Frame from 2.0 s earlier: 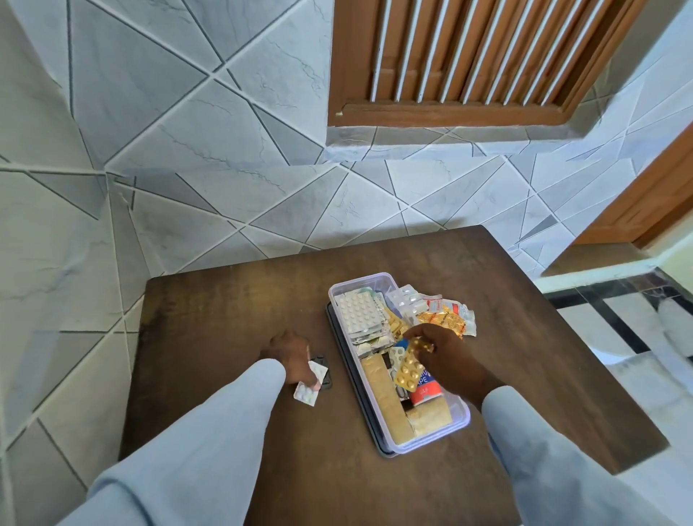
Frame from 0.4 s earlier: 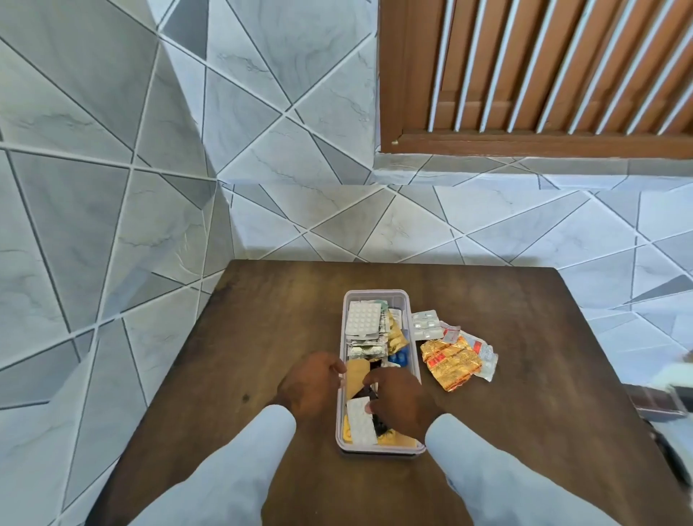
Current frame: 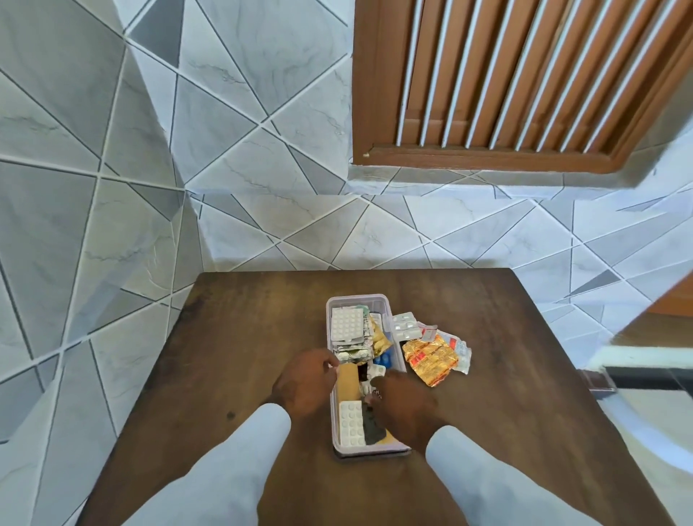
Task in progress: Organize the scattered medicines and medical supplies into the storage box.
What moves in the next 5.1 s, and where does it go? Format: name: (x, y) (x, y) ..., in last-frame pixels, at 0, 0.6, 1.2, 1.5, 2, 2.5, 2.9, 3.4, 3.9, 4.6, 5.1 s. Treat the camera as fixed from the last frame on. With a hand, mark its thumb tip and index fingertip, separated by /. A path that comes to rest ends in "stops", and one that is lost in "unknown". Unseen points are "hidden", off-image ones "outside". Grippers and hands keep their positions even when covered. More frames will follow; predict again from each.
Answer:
bunch of orange and silver foil medicine strips: (432, 359) (435, 362) (439, 366) (447, 371) (472, 384) (389, 351) (362, 387) (383, 405) (383, 398) stops
long silver blister strip with red print: (427, 333) (427, 333) (428, 332) (432, 330) (465, 336) (460, 312) (419, 330) (403, 338) (395, 349) (385, 339) (375, 318)
left hand: (334, 364)/(339, 362) (426, 334)/(420, 324) (422, 347)/(401, 331) (431, 350)/(409, 332) (457, 359)/(458, 345) (370, 324)/(375, 305) (348, 364)/(341, 338) (371, 386)/(358, 358) (367, 384)/(365, 343) (335, 372)/(340, 366) (356, 370)/(346, 354)
right hand: (370, 391)/(372, 385) (456, 346)/(464, 343) (435, 333)/(443, 330) (450, 342)/(452, 341) (477, 353)/(472, 345) (450, 317)/(447, 316) (416, 341)/(419, 338) (414, 347)/(420, 358) (407, 361)/(411, 369) (398, 346)/(402, 351) (378, 333)/(376, 314)

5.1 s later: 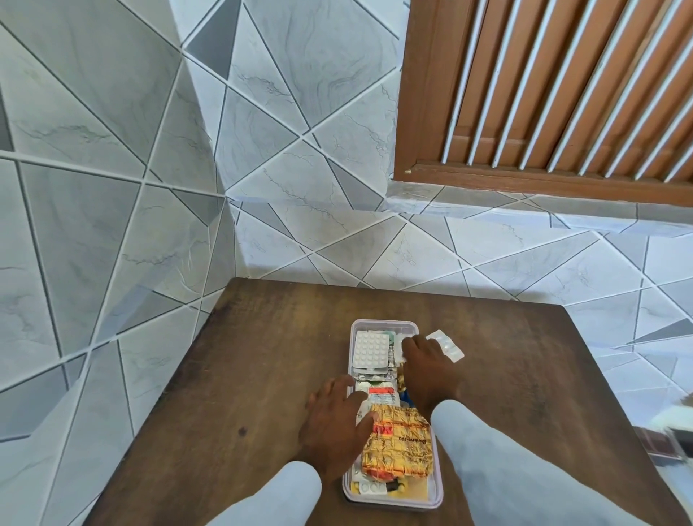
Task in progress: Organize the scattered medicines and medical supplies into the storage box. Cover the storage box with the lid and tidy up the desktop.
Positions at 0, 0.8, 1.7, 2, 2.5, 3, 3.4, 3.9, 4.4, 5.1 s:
clear plastic storage box: (390, 410) (390, 410) (390, 410) (390, 410) (390, 410) (390, 410) (390, 410) (390, 410) (390, 412) (426, 404)
gray rectangular lid: hidden hidden hidden hidden hidden (375, 500) (375, 500) (375, 500) (375, 500) (376, 419)
square silver-white blister pack: (446, 346) (446, 346) (464, 324) (465, 313) (410, 366) (371, 444) (363, 452) (395, 471) (410, 461) (410, 461)
left hand: (374, 407)/(366, 386) (391, 342)/(390, 329) (444, 329)/(449, 328) (450, 326)/(452, 307) (398, 377)/(394, 349) (370, 441)/(366, 403) (362, 440)/(366, 417) (363, 435)/(365, 410) (340, 424)/(344, 418) (346, 406)/(349, 412)
right hand: (403, 366)/(403, 346) (454, 373)/(462, 367) (451, 333)/(461, 334) (457, 328)/(464, 323) (421, 375)/(426, 372) (392, 446)/(398, 438) (382, 444)/(381, 428) (404, 463)/(403, 431) (433, 431)/(428, 442) (480, 394)/(457, 418)

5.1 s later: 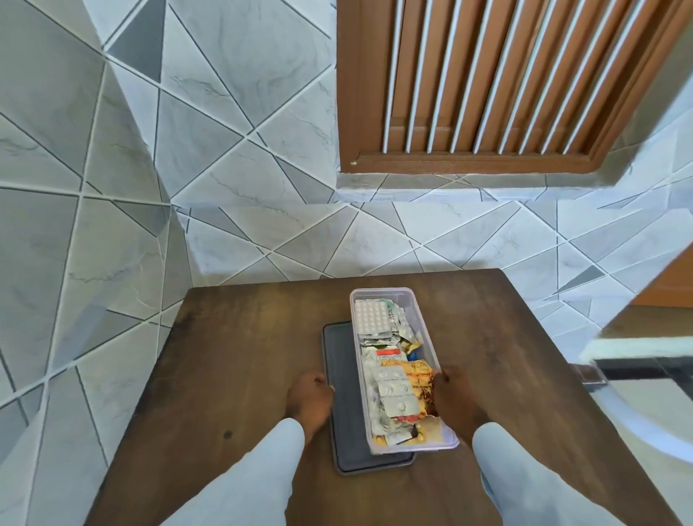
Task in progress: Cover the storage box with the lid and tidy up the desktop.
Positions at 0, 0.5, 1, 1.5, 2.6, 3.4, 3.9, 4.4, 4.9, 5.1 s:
clear plastic storage box: (400, 368) (435, 373) (399, 369) (402, 359) (341, 409) (355, 399) (357, 401) (357, 393) stops
gray rectangular lid: (356, 396) (335, 381) (311, 365) (354, 368) (330, 394) (348, 380) stops
right hand: (444, 348)/(428, 376) (475, 371)/(472, 386) (436, 375)/(432, 385) (405, 369)/(391, 385) (384, 363)/(398, 389) (428, 368)/(424, 383) (420, 335)/(425, 354) (424, 351)/(418, 354) (415, 343)/(410, 331) (409, 337)/(408, 338)

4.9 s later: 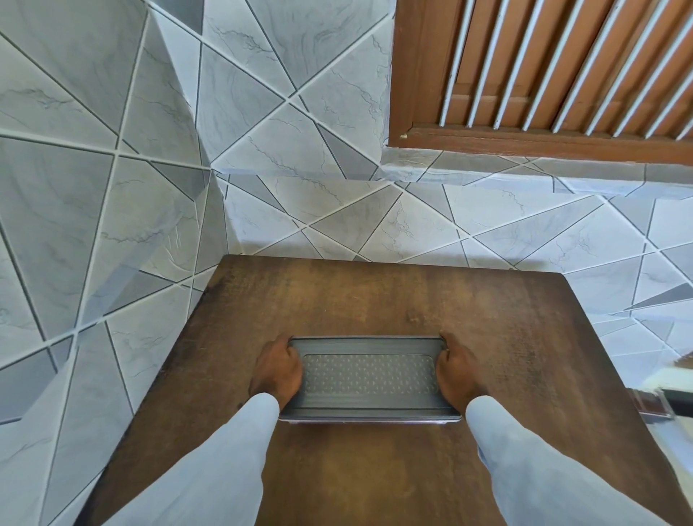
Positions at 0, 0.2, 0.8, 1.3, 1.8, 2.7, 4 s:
gray rectangular lid: (369, 376) (369, 376) (376, 377) (367, 378) (370, 378) (370, 378) (381, 365)
left hand: (289, 342)/(292, 337) (301, 338)/(295, 339) (326, 336)/(315, 333) (410, 355)/(396, 320) (377, 376)/(356, 337) (308, 361)/(279, 345) (341, 369)/(337, 342)
right hand: (446, 348)/(442, 333) (440, 341)/(439, 340) (426, 334)/(433, 340) (423, 350)/(436, 324) (424, 377)/(442, 341) (451, 372)/(452, 387) (431, 367)/(449, 356)

